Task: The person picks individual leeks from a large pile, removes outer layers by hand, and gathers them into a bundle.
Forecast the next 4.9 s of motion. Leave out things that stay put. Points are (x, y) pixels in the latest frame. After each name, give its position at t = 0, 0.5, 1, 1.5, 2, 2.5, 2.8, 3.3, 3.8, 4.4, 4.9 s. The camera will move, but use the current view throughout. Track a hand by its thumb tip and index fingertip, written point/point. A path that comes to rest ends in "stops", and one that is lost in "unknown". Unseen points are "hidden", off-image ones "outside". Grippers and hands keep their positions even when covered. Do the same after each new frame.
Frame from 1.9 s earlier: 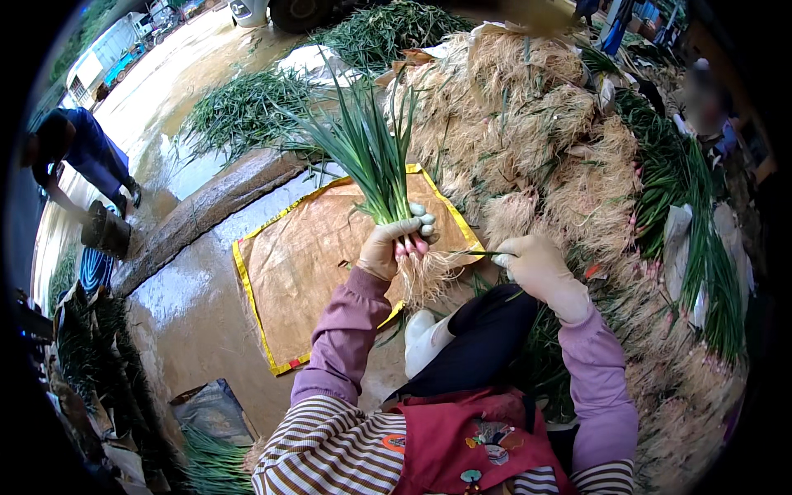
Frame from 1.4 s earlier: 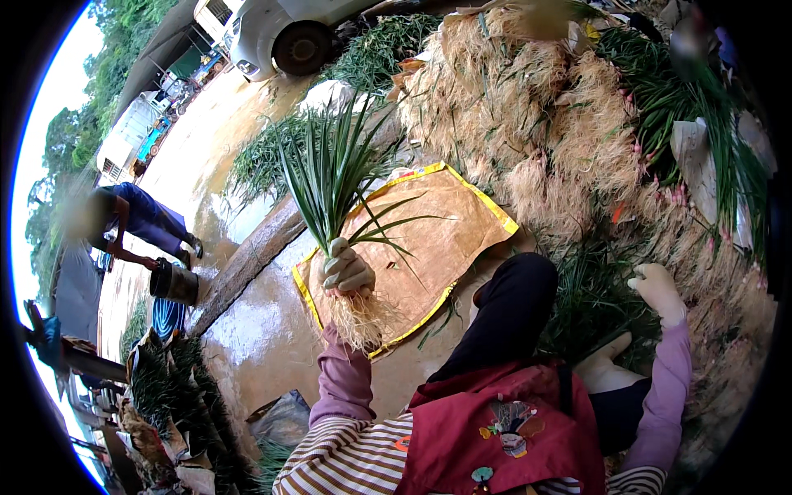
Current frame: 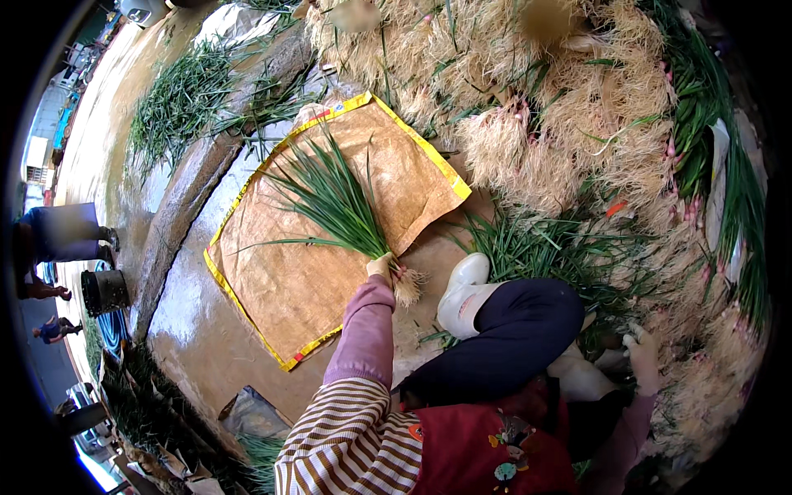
bundle of green leeks: (349, 220) (338, 238) (368, 226) stops
bundle of green leeks: hidden hidden (733, 213) (691, 287) (700, 230) (658, 201) (659, 244) (657, 195) (658, 229) (657, 235) (657, 254)
left hand: (389, 254)/(392, 257) (356, 254)/(355, 250) (659, 286)/(665, 268) (665, 316)/(661, 321) (675, 290)/(679, 278) (653, 292)/(657, 287) (654, 294)/(648, 302) (652, 260)/(654, 254) (654, 289)/(653, 289) (657, 293)/(655, 288) (640, 308)/(636, 307)
right hand: (627, 338)/(630, 324) (658, 354)/(653, 353) (721, 261)/(720, 262) (679, 318)/(677, 318) (639, 333)/(636, 328) (690, 275)/(687, 272) (658, 279)/(659, 282) (695, 271)/(692, 270) (690, 285)/(688, 284) (662, 302)/(661, 303) (648, 271)/(640, 277)

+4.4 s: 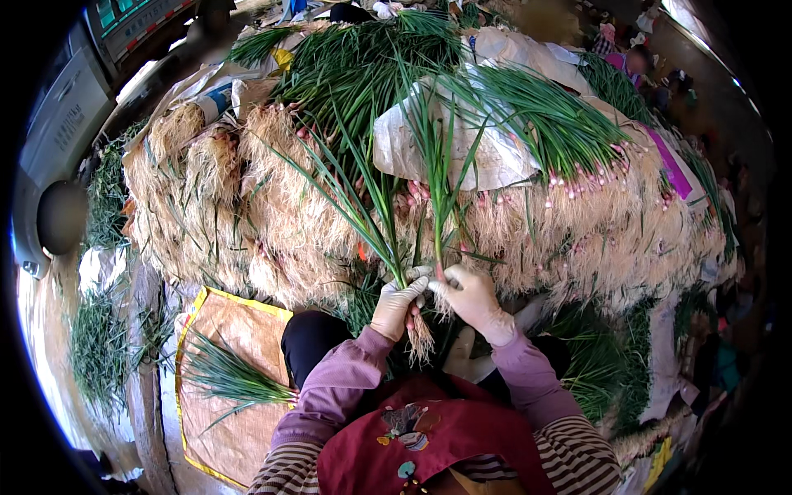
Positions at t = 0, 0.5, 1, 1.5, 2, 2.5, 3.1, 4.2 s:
bundle of green leeks: (384, 245) (400, 254) (392, 253) (406, 260) (406, 263) (414, 267) (408, 264) (363, 235)
left hand: (424, 278)/(429, 273) (424, 299)/(424, 300) (403, 296)/(405, 285) (426, 306)/(425, 295) (423, 303)/(426, 304) (426, 302)/(435, 301) (430, 302)/(433, 294) (413, 275)/(412, 262)
right hand: (436, 278)/(446, 276) (426, 262)/(425, 272) (452, 274)/(460, 275) (432, 267)/(430, 279) (439, 302)/(446, 306) (432, 310)/(417, 296) (437, 324)/(443, 330) (497, 175)/(500, 170)

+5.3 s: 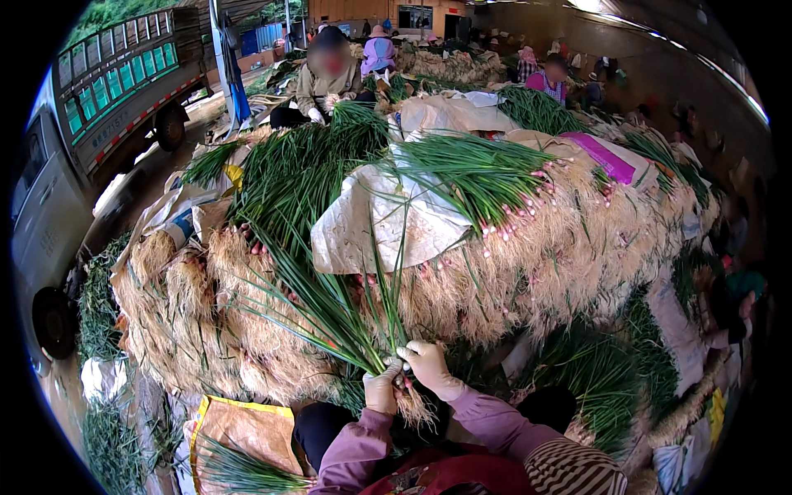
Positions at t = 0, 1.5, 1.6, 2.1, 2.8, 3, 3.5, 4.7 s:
bundle of green leeks: (354, 337) (321, 338) (318, 336) (311, 339) (315, 338) (314, 333) (289, 282) (320, 315)
handful of unpeeled leeks: (464, 183) (465, 183) (456, 180) (403, 216) (402, 232) (408, 232) (393, 221) hidden
handful of unpeeled leeks: hidden hidden hidden (510, 171) (510, 171) (510, 171) (506, 169) (386, 212)
left hand: (397, 361)/(399, 367) (373, 356)/(374, 349) (371, 356)/(372, 349) (361, 362)/(361, 352) (367, 354)/(367, 347) (366, 349)/(364, 342) (339, 298)/(321, 283) (378, 332)/(377, 319)
right hand: (400, 351)/(403, 357) (509, 204)/(518, 177) (495, 208)/(502, 179) (486, 235)/(498, 213) (458, 284)/(442, 262) (463, 298)/(455, 269) (550, 197)/(565, 147) (425, 288)/(399, 276)

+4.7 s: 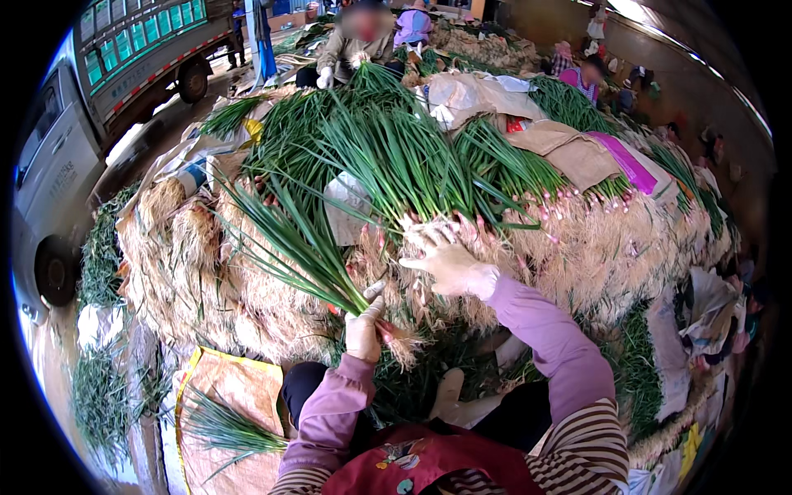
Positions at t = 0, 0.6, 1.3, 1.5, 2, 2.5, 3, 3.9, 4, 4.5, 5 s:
bundle of green leeks: (325, 275) (298, 283) (320, 304) (312, 306) (310, 319) (327, 320) (319, 337) (327, 331) (320, 329) (326, 324) (329, 328)
handful of unpeeled leeks: (406, 179) (408, 177) (435, 173) stops
left hand: (381, 299)/(382, 286) (349, 314)/(357, 306) (354, 331)/(360, 325) (350, 334)/(355, 327) (354, 352)/(354, 345) (371, 352)/(375, 358) (363, 357)/(370, 360) (372, 358)/(377, 356) stops
right hand: (434, 261)/(410, 245) (477, 213)/(474, 176) (446, 262)/(441, 253) (392, 340)/(401, 327) (367, 331)/(364, 334) (373, 334)/(378, 341) (404, 354)/(410, 345) (402, 327)/(407, 327) (407, 330)/(406, 324) (411, 264)/(418, 269) (404, 364)/(409, 360)

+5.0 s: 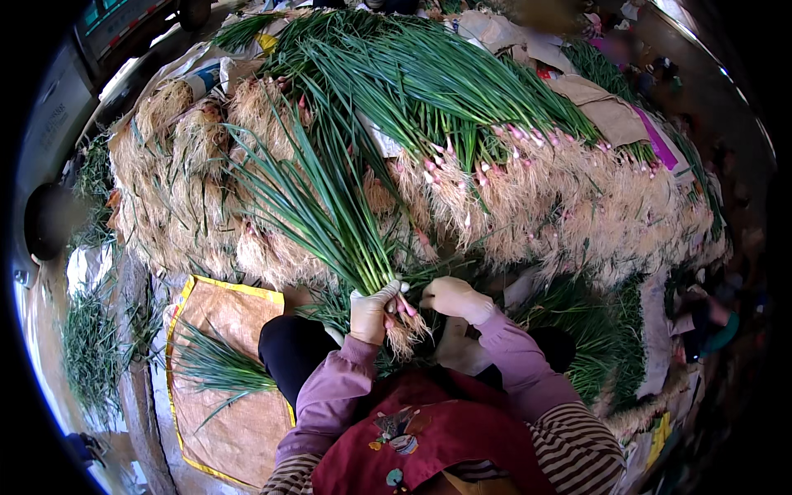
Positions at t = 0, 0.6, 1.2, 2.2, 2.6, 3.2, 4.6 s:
bundle of green leeks: (353, 245) (353, 246) (364, 245) (356, 238) (324, 236) (326, 225) (318, 238)
left hand: (397, 280)/(402, 281) (396, 279)/(405, 275) (405, 287)/(422, 266) (406, 275)/(410, 261) (374, 267)/(379, 251) (394, 267)/(395, 258) (376, 265)/(377, 272)
right hand: (427, 292)/(430, 289) (408, 294)/(408, 300) (430, 284)/(429, 283) (579, 290)/(577, 284) (421, 185)/(423, 176) (390, 236)/(399, 243) (404, 278)/(411, 272)

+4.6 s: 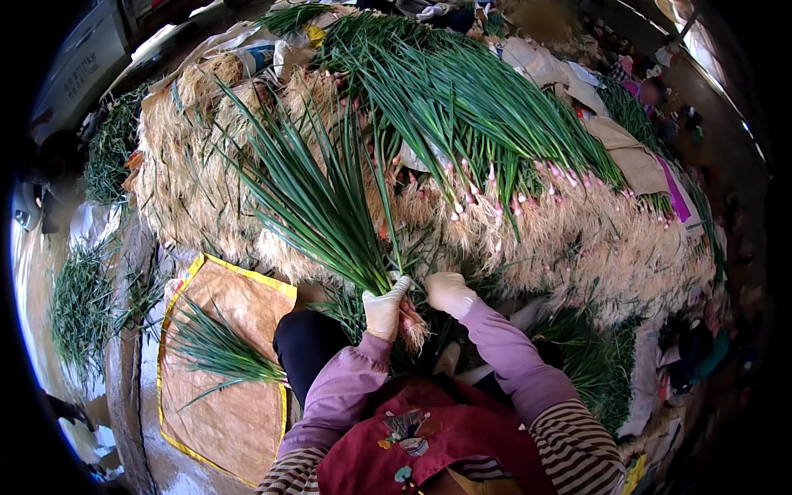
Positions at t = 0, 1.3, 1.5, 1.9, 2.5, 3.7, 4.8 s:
bundle of green leeks: (350, 241) (353, 239) (357, 241) (363, 241) (362, 235) (362, 236) (377, 245)
left hand: (404, 276)/(403, 283) (406, 277)/(407, 272) (409, 277)/(411, 274) (412, 280)/(416, 276) (410, 280)/(407, 271) (411, 284)/(409, 275) (423, 285)/(428, 275)
right hand: (423, 291)/(430, 287) (424, 270)/(427, 263) (442, 204)/(449, 204) (421, 222)/(424, 226) (462, 193)/(476, 190) (461, 171)/(467, 173) (449, 287)/(451, 284)

